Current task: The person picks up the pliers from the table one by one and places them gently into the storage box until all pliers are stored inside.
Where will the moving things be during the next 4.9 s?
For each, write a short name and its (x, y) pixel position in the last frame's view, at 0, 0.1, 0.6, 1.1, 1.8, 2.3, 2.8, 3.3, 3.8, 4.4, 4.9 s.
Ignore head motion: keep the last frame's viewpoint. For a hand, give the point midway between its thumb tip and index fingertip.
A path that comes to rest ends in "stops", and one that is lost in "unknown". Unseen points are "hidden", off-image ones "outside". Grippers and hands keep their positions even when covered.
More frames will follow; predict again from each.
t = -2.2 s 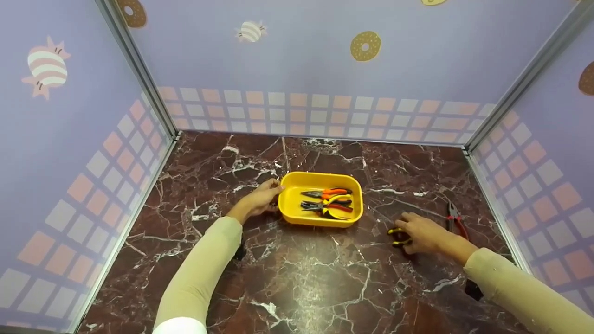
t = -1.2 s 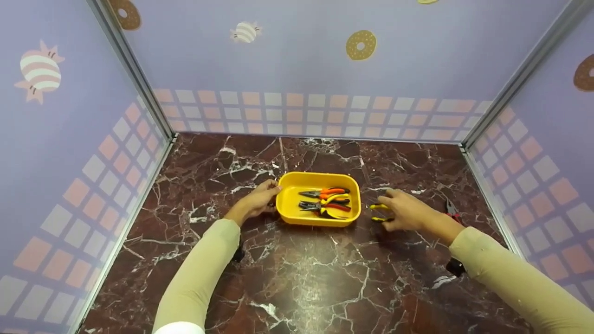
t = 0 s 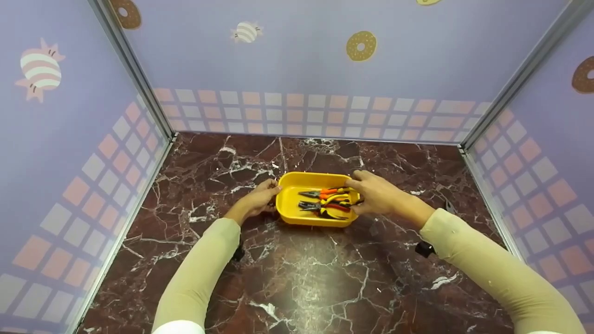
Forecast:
yellow and black pliers: (346, 197) (345, 197) (335, 195) (329, 192) (325, 188) (321, 187) (316, 191) (315, 195) (315, 196) (316, 196) (320, 196)
right hand: (347, 197) (344, 196) (334, 195) (328, 191) (322, 189) (319, 187) (315, 192) (313, 196) (313, 197) (314, 197) (320, 195)

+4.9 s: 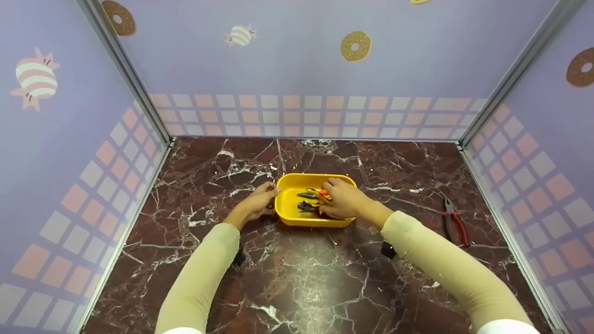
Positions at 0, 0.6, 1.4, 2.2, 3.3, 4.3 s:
right hand: (318, 196) (344, 195) (361, 199) (373, 200) (400, 199) (429, 204)

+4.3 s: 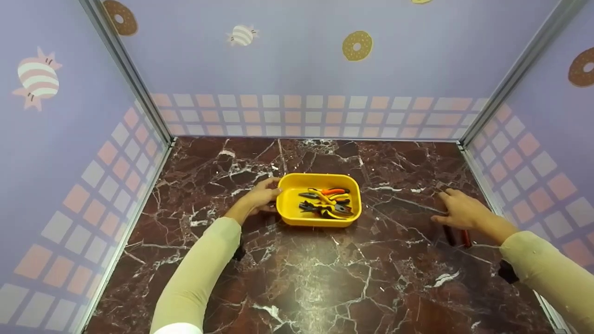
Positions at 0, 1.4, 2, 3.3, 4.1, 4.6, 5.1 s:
red and black pliers: (458, 233) (455, 221) (454, 221) (439, 213) (418, 195) (403, 189) (385, 191)
right hand: (431, 203) (448, 219) (449, 221) (442, 218) (417, 201) (400, 194) (386, 194)

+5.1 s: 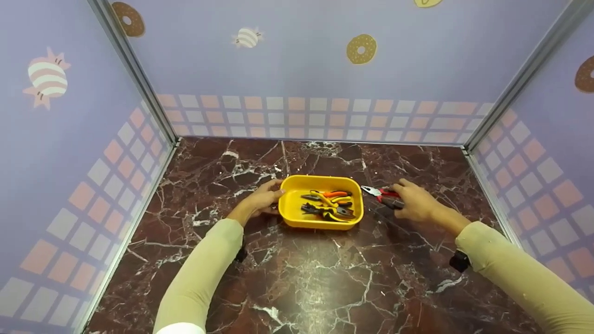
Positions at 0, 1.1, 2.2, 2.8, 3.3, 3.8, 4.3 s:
red and black pliers: (382, 196) (357, 193) (340, 190) (335, 189) (332, 190) stops
right hand: (389, 198) (363, 194) (346, 189) (340, 187) (336, 188) stops

